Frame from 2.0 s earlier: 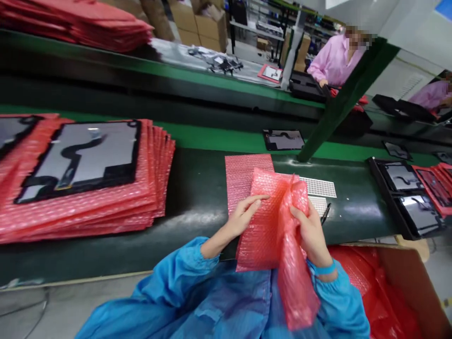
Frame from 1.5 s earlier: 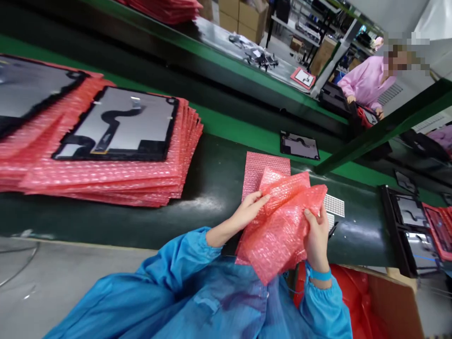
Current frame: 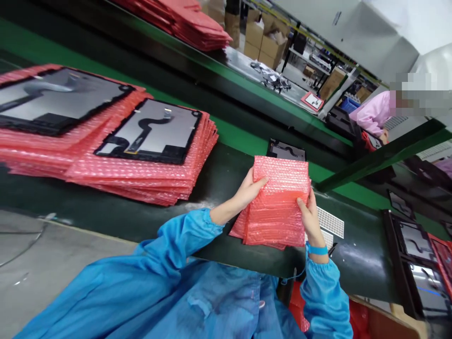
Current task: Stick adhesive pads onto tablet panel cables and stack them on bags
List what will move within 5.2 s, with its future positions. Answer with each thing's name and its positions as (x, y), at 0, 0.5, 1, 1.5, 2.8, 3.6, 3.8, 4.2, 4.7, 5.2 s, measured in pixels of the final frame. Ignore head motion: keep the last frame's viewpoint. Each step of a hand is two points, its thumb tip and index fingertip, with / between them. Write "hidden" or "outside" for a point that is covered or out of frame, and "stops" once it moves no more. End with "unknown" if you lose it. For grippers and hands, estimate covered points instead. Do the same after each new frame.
tablet panel with flex cable: (287, 152) (282, 152) (280, 145) (271, 194) (265, 205) stops
black tweezers: (332, 250) (332, 250) (332, 250) (332, 250) (312, 203) (313, 198) (313, 197) (311, 197) (303, 201) (303, 201)
bunch of pink bubble bags: (278, 202) (265, 207) (270, 201) stops
pink bubble bag: (279, 209) (268, 207) (271, 201) stops
left hand: (268, 179)/(260, 163) (273, 156)/(263, 149) (270, 135)/(267, 137) (284, 220)/(279, 216) (289, 249)/(293, 225) (291, 238)/(293, 215) (292, 238)/(293, 216) (294, 231)/(292, 223) (278, 221)/(282, 211) (278, 221)/(282, 211)

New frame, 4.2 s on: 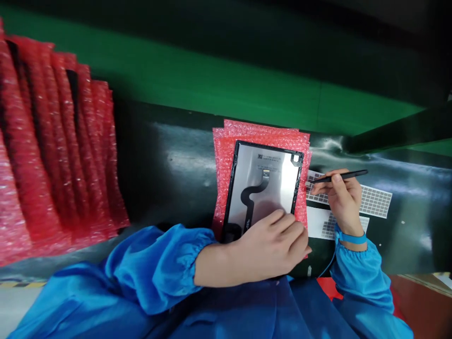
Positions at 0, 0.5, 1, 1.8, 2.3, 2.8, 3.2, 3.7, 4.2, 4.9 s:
black tweezers: (339, 176) (323, 185) (322, 184) (365, 201) (356, 224) (354, 225) (358, 224) (308, 191) (260, 168) (259, 166)
left hand: (305, 241)/(303, 221) (282, 217)/(288, 200) (282, 217)/(287, 200) (285, 215)/(291, 189) (308, 263)/(317, 231) (304, 257)/(315, 229) (305, 257)/(316, 229) (289, 248)/(286, 220) (269, 221)/(275, 194) (269, 230)/(270, 200)
right hand: (333, 173)/(326, 174) (317, 184)/(312, 185) (315, 183)/(310, 184) (354, 197)/(347, 195) (342, 220)/(339, 217) (340, 220)/(337, 218) (348, 219)/(344, 218) (302, 184)/(303, 184) (254, 163)/(260, 168) (252, 164)/(258, 168)

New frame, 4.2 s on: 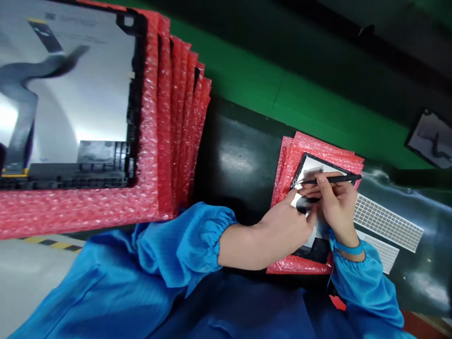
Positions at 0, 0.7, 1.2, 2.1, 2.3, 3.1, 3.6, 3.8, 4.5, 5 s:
tablet panel with flex cable: (319, 205) (318, 205) (317, 208) (330, 232) (339, 230) (385, 55) (317, 47) stops
tablet panel with flex cable: (432, 138) (432, 138) (432, 138) (432, 138) (432, 138) (432, 138) (367, 97) (364, 93) (301, 185) (312, 190)
black tweezers: (331, 180) (328, 179) (333, 178) (393, 220) (390, 219) (388, 214) (395, 215) (392, 214) (377, 197) (379, 197)
pink bubble bag: (318, 207) (318, 207) (318, 207) (330, 242) (334, 239) (354, 79) (292, 58) stops
left hand: (304, 230)/(313, 205) (303, 239)/(307, 210) (305, 219)/(299, 204) (296, 168)/(288, 176) (313, 173)/(298, 157) (358, 63)/(346, 57) (377, 75)/(364, 72) (372, 48)/(371, 35) (322, 140)/(318, 135) (337, 230)/(337, 209)
right hand: (316, 173)/(313, 178) (314, 173)/(311, 177) (322, 172)/(316, 175) (397, 217)/(378, 207) (393, 216)/(374, 205) (396, 212)/(373, 202) (407, 215)/(383, 204) (408, 215)/(385, 204) (376, 195)/(362, 191) (371, 192)/(362, 192)

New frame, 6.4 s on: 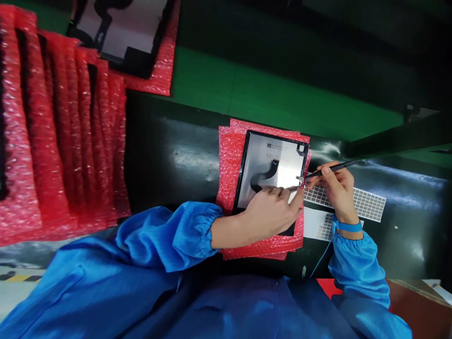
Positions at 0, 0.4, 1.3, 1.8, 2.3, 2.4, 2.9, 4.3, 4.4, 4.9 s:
tablet panel with flex cable: (272, 180) (271, 181) (270, 180) (267, 180) (264, 177) (264, 177) (264, 177) (281, 181) stops
black tweezers: (331, 169) (327, 169) (330, 168) (366, 191) (352, 228) (347, 231) (346, 230) (281, 157) stops
left hand: (299, 207)/(299, 189) (294, 205)/(299, 188) (298, 207)/(298, 182) (295, 205)/(295, 177) (301, 258)/(314, 228) (300, 258)/(313, 228) (300, 256)/(313, 227) (277, 212)/(279, 191) (275, 210)/(279, 192) (275, 215)/(276, 194)
right hand: (324, 168)/(320, 171) (319, 167)/(316, 170) (323, 165)/(318, 169) (355, 186)/(348, 185) (338, 225)/(336, 223) (336, 227)/(333, 225) (334, 228)/(331, 225) (268, 153)/(270, 158) stops

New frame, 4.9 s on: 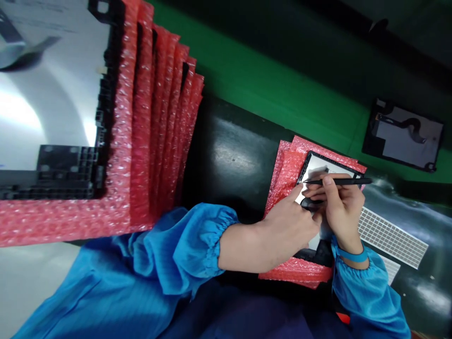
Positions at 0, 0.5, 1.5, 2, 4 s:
tablet panel with flex cable: (323, 204) (323, 206) (323, 217) hidden outside
tablet panel with flex cable: (403, 135) (403, 135) (403, 135) (403, 135) (351, 115)
black tweezers: (339, 182) (340, 181) (387, 229) (385, 230) (409, 240)
pink bubble bag: (317, 209) (317, 209) (317, 237) hidden (236, 25)
left hand: (306, 237)/(309, 213) (306, 246)/(309, 213) (303, 187)/(297, 181) unknown
right hand: (325, 175)/(320, 178) (327, 174)/(322, 177) (387, 227)/(373, 218) (387, 230)/(369, 217) (412, 238)/(389, 221)

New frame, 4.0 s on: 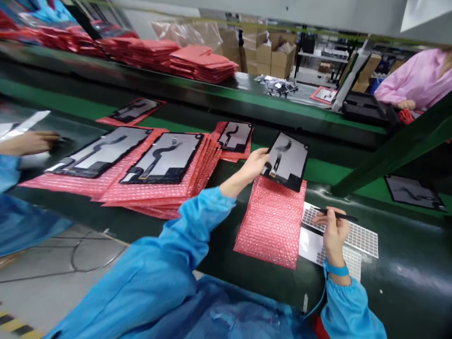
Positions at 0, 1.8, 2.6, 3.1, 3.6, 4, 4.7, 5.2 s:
tablet panel with flex cable: (235, 137) (228, 110) (266, 206) (299, 199) (257, 222) (176, 163) (155, 154) (166, 157)
tablet panel with flex cable: (286, 160) (275, 215) stops
black tweezers: (337, 215) (334, 213) (297, 209) (295, 212) (293, 215) (272, 206) (271, 210) (318, 217)
pink bubble bag: (233, 142) (226, 122) (265, 218) (283, 219) (258, 229) (176, 170) (154, 161) (166, 165)
pink bubble bag: hidden hidden hidden (236, 192) (227, 199) stops
left hand: (268, 156)/(272, 153) (224, 104)/(222, 108) (251, 209)/(251, 200) (232, 188)/(232, 174) (240, 206)/(248, 192) (171, 133)/(181, 129) (222, 170)/(220, 154) (219, 169)/(219, 164)
right hand: (330, 208)/(328, 209) (336, 211)/(334, 215) (278, 209)/(289, 210) (311, 205)/(315, 201) (279, 218)/(284, 206) (254, 205)/(259, 196) (259, 202)/(261, 202) (306, 207)/(307, 207)

